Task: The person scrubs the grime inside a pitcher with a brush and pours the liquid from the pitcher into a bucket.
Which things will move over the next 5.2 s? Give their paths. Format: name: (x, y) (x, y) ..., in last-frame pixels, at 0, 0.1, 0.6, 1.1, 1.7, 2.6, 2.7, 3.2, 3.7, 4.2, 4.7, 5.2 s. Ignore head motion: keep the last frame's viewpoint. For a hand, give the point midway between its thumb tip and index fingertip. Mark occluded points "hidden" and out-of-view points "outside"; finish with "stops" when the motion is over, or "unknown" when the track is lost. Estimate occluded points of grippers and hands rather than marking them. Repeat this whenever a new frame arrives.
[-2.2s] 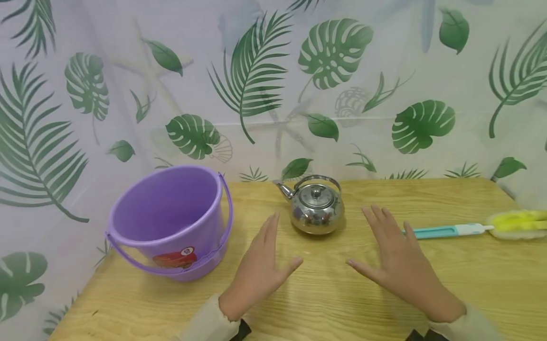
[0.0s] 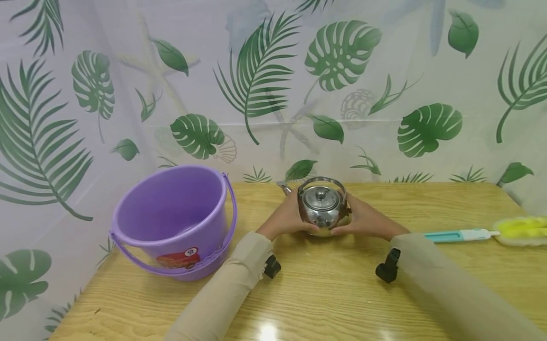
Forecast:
stainless steel teapot: (322, 210) (322, 210) (322, 211) (329, 207) (356, 222) (332, 222) (329, 222) (326, 222) stops
round steel teapot lid: (320, 197) (321, 197) (321, 199) (328, 193) (355, 209) (331, 210) (328, 210) (323, 210) stops
left hand: (319, 203) (320, 204) (321, 205) (326, 203) (345, 220) (325, 220) (322, 220) (317, 220) (304, 208) (304, 203) stops
right hand: (335, 205) (334, 205) (335, 207) (344, 203) (369, 213) (346, 214) (344, 214) (342, 213) (354, 207) (353, 197) (327, 203) (325, 206)

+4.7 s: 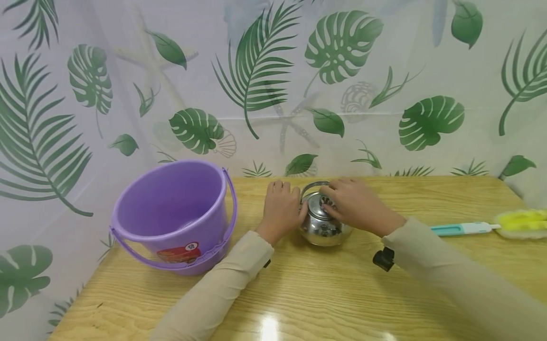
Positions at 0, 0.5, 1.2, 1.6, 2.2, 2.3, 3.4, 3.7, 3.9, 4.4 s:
round steel teapot lid: (322, 206) (321, 206) (321, 206) (322, 206) (333, 187) (345, 180) (390, 196) (382, 200) (376, 202) (371, 207)
right hand: (327, 198) (325, 201) (324, 201) (323, 200) (337, 182) (347, 178) (388, 193) (379, 196) (374, 198) (370, 202)

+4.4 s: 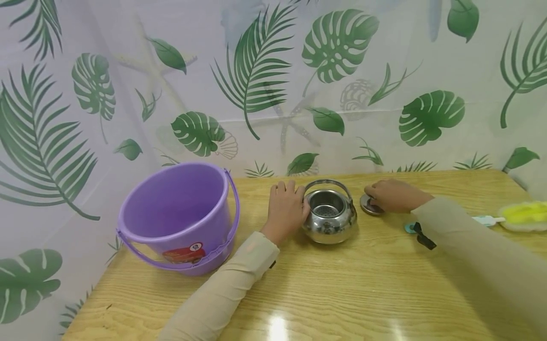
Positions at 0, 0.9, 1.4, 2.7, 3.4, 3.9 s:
right hand: (372, 199) (370, 199) (374, 193) (334, 221) (334, 224) (333, 217)

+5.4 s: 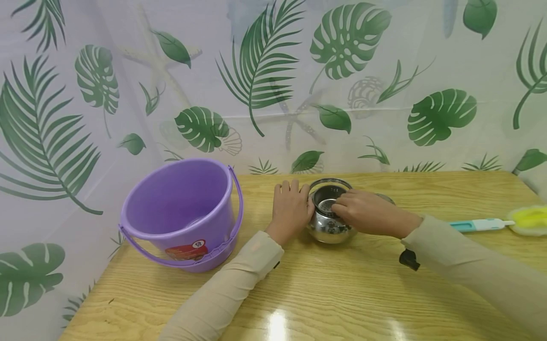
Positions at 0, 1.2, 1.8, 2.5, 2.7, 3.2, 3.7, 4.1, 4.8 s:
perforated metal tea strainer: (329, 200) (330, 194) (349, 182) (391, 173) (400, 171) (409, 174) (405, 181) stops
right hand: (341, 212) (346, 201) (363, 191) (397, 184) (400, 180) (410, 181) (404, 187) stops

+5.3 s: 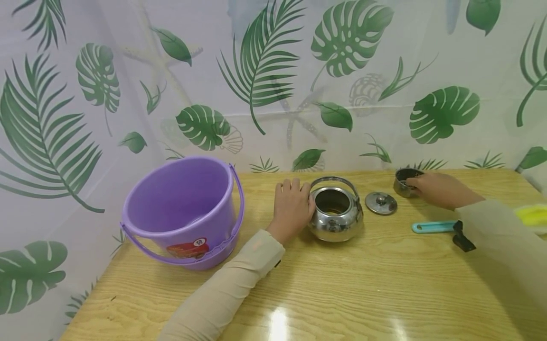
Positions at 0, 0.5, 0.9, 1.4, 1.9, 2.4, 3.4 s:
yellow sponge brush with teal handle: (450, 226) (450, 226) (450, 226) (450, 226) (450, 226) (504, 223) (511, 236)
right hand: (406, 190) (408, 187) (410, 184) (413, 198) (424, 219) (440, 224) (466, 240)

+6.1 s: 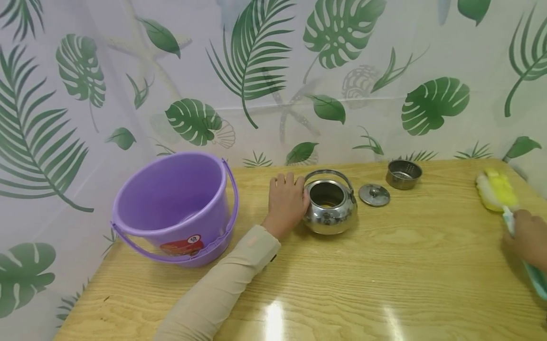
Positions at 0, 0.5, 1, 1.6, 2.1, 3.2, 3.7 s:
yellow sponge brush with teal handle: hidden hidden (516, 205) (482, 174) (443, 160) (385, 161) (375, 161)

